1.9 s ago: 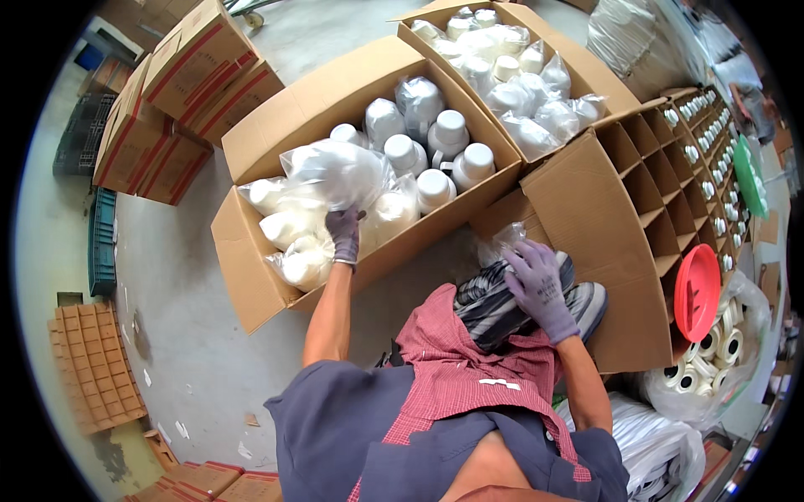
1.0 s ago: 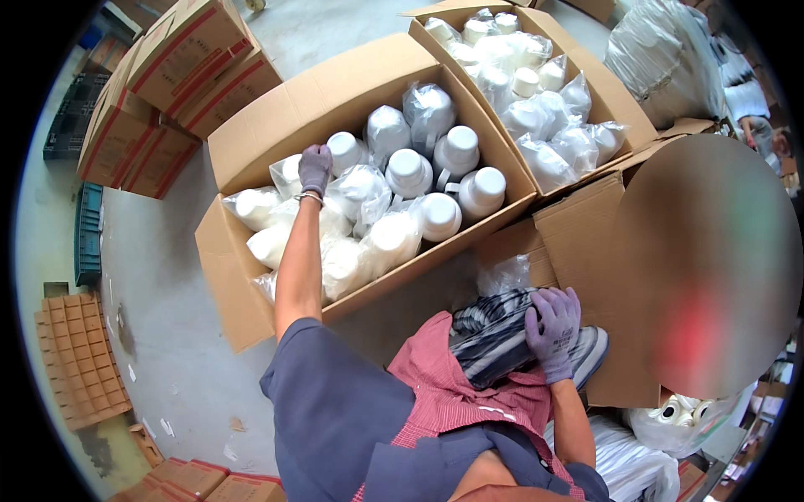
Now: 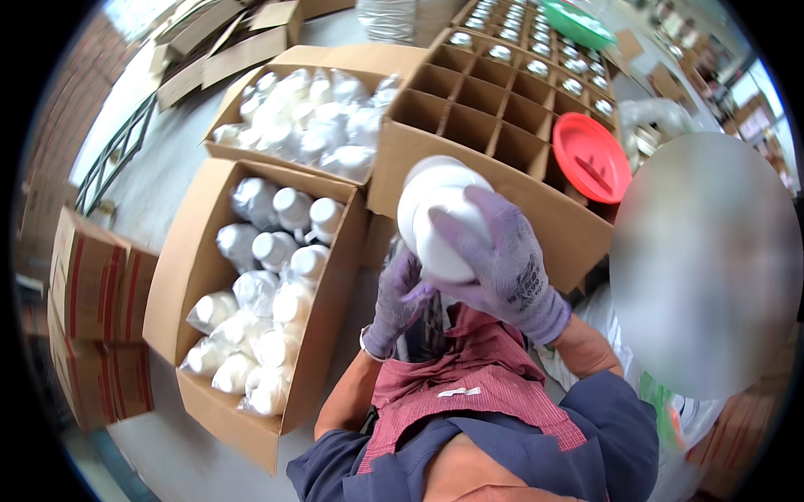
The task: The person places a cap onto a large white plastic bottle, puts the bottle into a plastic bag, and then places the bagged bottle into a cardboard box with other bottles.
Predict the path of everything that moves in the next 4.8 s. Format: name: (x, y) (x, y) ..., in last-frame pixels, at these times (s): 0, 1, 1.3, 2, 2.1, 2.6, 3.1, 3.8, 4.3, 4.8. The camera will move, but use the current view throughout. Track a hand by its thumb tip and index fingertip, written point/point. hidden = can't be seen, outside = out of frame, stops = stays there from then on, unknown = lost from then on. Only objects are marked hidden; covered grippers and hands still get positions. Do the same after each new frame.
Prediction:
white plastic thermos body with handle: (437, 201) (530, 290) (531, 268) (503, 268) (502, 277) (492, 311) (438, 335) (503, 241) (464, 240) (486, 236)
white cup-shaped cap: (450, 235) (592, 167) stops
silver glass thermos liner: (604, 109) (604, 109) (604, 111) (624, 82) (609, 76) (490, 173) (497, 345) (539, 212) (506, 216) (553, 274)
left hand: (438, 276)/(433, 252) (449, 268)/(450, 243) (496, 254)/(499, 270) (467, 222)/(481, 234) (484, 195)/(489, 174) (498, 152)/(472, 95) (396, 342)/(390, 315) (459, 267)/(465, 259) (439, 274)/(445, 269) (421, 219)/(429, 216)
right hand: (442, 287)/(424, 225) (584, 173)/(594, 147) (602, 105)/(608, 102) (656, 88)/(664, 90) (664, 100)/(655, 98) (530, 227)/(512, 221) (515, 388)/(509, 300) (555, 243)/(607, 163) (506, 218)/(531, 151) (528, 292)/(565, 235)

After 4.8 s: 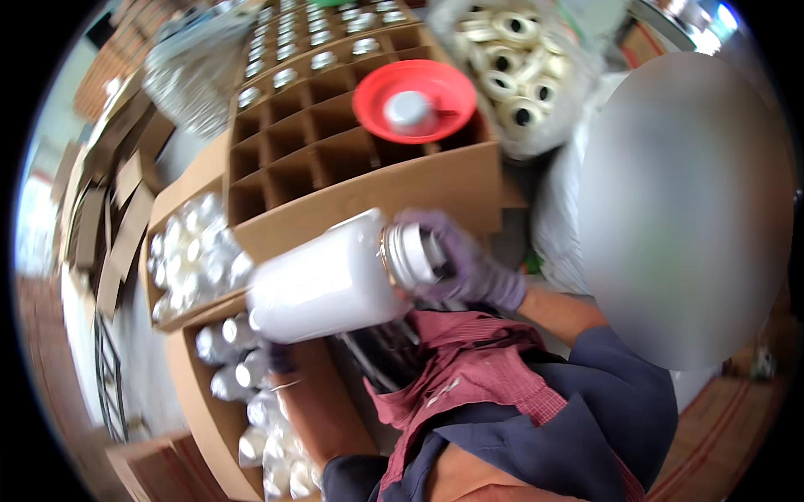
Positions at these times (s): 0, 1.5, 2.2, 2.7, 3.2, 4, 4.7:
white plastic thermos body with handle: (339, 281) (415, 343) (415, 343) (415, 343) (411, 342) (464, 336) (440, 295)
silver glass thermos liner: (435, 255) (389, 312) (389, 312) (389, 312) hidden hidden hidden
round white threaded base with black center: hidden (361, 183) (304, 207) (398, 228) (384, 292) (505, 287) (495, 253)
left hand: (304, 291)/(310, 281) (330, 197)/(353, 177) (300, 234)/(302, 206) (416, 293)/(424, 248) (390, 327)/(384, 283) (430, 333)/(433, 321) (407, 314)/(409, 291)
right hand: (415, 296)/(408, 220) (391, 199)/(380, 158) (342, 225)/(329, 165) (367, 237)/(349, 234) (395, 257)/(381, 261) (470, 265)/(468, 256) (476, 206)/(450, 219)

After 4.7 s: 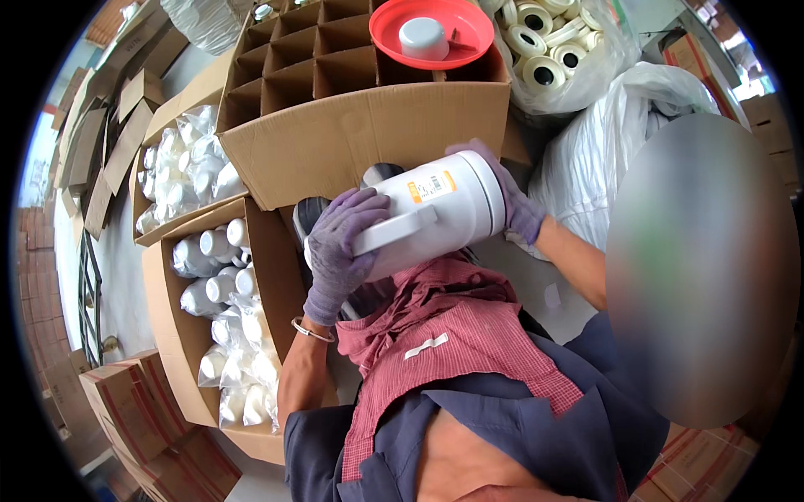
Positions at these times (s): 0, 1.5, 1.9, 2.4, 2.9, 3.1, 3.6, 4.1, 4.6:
white plastic thermos body with handle: (415, 220) (411, 210) (412, 218) (311, 158) (279, 109) (280, 114) (276, 143) (336, 248) (327, 258)
white cup-shaped cap: (423, 38) (423, 38) (423, 38) (416, 38) (361, 123) (369, 131) (331, 226) (311, 312) hidden
round white threaded base with black center: (484, 192) (476, 200) (456, 158) (276, 81) (221, 103) (222, 109) (243, 69) (351, 199) (352, 218)
red two-pronged wrench: (460, 43) (460, 43) (460, 43) (460, 43) (460, 43) (460, 43) (460, 43) (444, 20) (313, 191)
left hand: (378, 236)/(384, 211) (404, 237)/(417, 220) (340, 211)/(350, 203) (299, 209)/(296, 183) (307, 160)/(312, 136) (336, 158)/(310, 134) (241, 206)/(247, 181) (289, 250)/(296, 242) (298, 221)/(316, 216)
right hand: (473, 140)/(444, 151) (466, 153)/(432, 168) (455, 157)/(417, 125) (405, 52)/(393, 16) (376, 162)/(374, 94) (400, 156)/(398, 116) (405, 113)/(398, 93) (429, 15)/(428, 26) (374, 209)/(353, 215)

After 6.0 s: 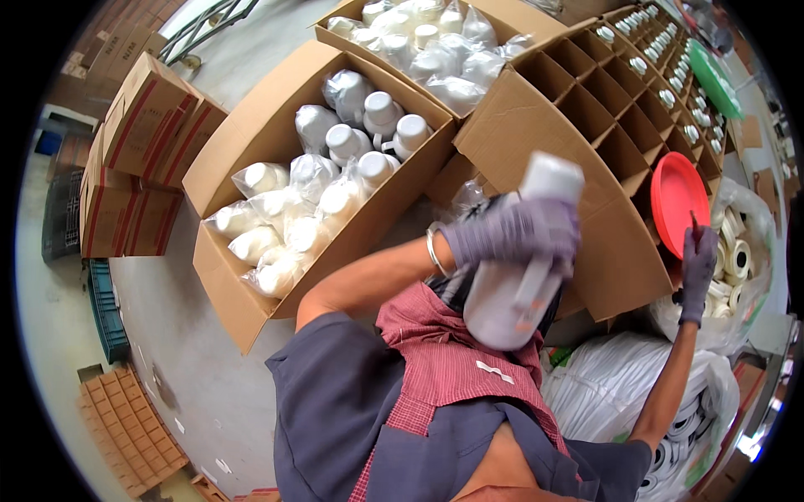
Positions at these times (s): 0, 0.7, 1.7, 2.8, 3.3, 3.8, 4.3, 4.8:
white plastic thermos body with handle: (518, 276) (508, 306) (508, 306) (508, 306) (508, 306) (508, 306) (500, 305) (448, 283)
white cup-shaped cap: (551, 182) (560, 242) (560, 242) (560, 242) (560, 242) (560, 242) (550, 244) (421, 211)
round white threaded base with black center: (496, 336) hidden hidden hidden hidden hidden hidden (475, 353)
clear plastic bag: (314, 125) (315, 122) (588, 125) (472, 158) (513, 146) (529, 203) (512, 287) (440, 261)
left hand: (554, 254)/(569, 251) (336, 119)/(329, 115) (531, 180)/(545, 127) (508, 143)/(493, 118) (520, 173)/(522, 115) (510, 191)/(521, 193) (458, 300)/(456, 293) (395, 282)/(405, 275)
right hand: (690, 230)/(697, 234) (646, 227)/(651, 210) (662, 115)/(641, 106) (554, 141)/(552, 134) (549, 145)/(541, 153) (579, 217)/(580, 210) (505, 373)/(510, 367) (516, 324)/(517, 321)

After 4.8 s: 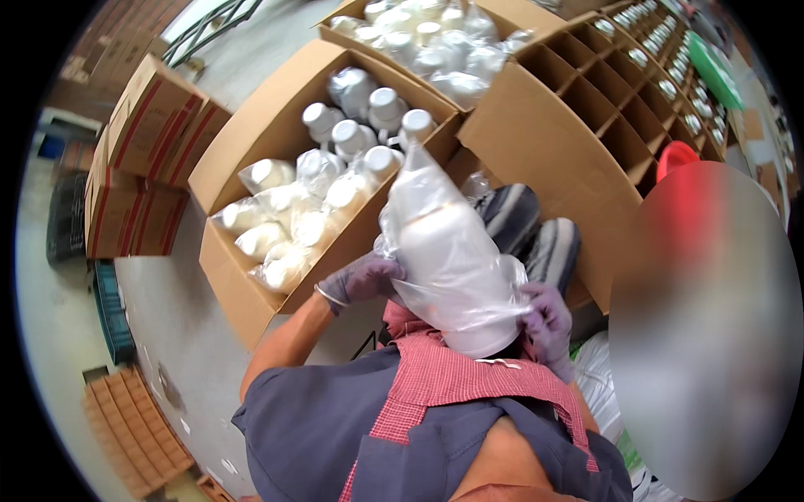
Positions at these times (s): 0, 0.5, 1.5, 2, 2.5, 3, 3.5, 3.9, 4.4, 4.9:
white plastic thermos body with handle: (455, 274) (285, 150) (298, 143) stops
white cup-shaped cap: (425, 201) (271, 133) (289, 134) stops
clear plastic bag: (446, 251) (285, 150) (295, 141) stops
white plastic thermos body with handle: (327, 127) (327, 127) (346, 124) (348, 67) (556, 136) (575, 271) (576, 220) (592, 218) (580, 271) (536, 291)
white cup-shaped cap: (317, 117) (317, 117) (338, 118) (368, 69) (652, 202) (684, 207) stops
silver glass thermos liner: (698, 127) (698, 127) (698, 127) (698, 127) (698, 127) (698, 127) (685, 124) (711, 120) (646, 134) (560, 179)
left hand: (401, 274)/(411, 267) (289, 170)/(289, 173) (343, 139)/(343, 146) (361, 108)/(356, 105) (510, 189)/(510, 173) (522, 224)/(535, 209) (539, 231)/(555, 222) (550, 218)/(566, 211) (606, 158)/(605, 55) (554, 151)/(553, 97)
right hand: (524, 312)/(525, 310) (474, 210)/(473, 184) (471, 211)/(471, 199) (459, 189)/(481, 146) (619, 225)/(632, 207) (684, 178)/(701, 173) (678, 120)/(694, 117) (727, 120)/(740, 129) (682, 194)/(669, 189) (591, 251)/(590, 237)

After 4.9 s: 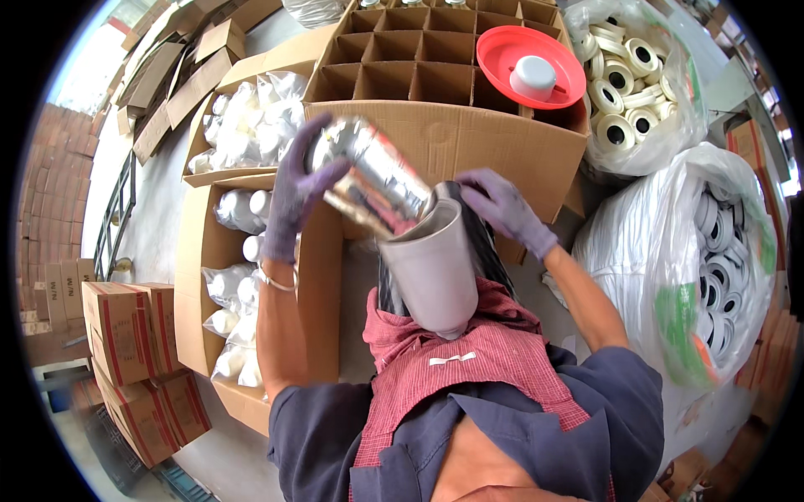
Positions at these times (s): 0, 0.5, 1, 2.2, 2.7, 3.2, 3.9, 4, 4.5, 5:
white plastic thermos body with handle: (433, 272) (386, 295) (395, 192) (454, 261) (457, 271) (443, 271) stops
silver glass thermos liner: (372, 178) (443, 295) (435, 149) (440, 215) (439, 220) (438, 235) (438, 235) (438, 235) (438, 235) hidden
round white threaded base with black center: hidden hidden hidden hidden (704, 290) (498, 89) (433, 120) (446, 144) (418, 139) (456, 193)
left hand: (346, 165)/(326, 120) (367, 307)/(365, 283) (412, 241)/(409, 217) (419, 230)/(433, 202) (429, 236)/(437, 208) (504, 135)/(495, 97) (453, 184)/(424, 116) (449, 208)/(440, 129) (360, 125)/(422, 118) (441, 250)/(460, 194)
right hand: (470, 196)/(463, 185) (450, 348)/(408, 264) (398, 188)/(431, 76) (484, 279)/(489, 265) (692, 272)/(700, 276) (530, 140)/(530, 105) (444, 119)/(422, 121) (482, 118)/(462, 154) (435, 150)/(416, 113) (461, 167)/(458, 188)

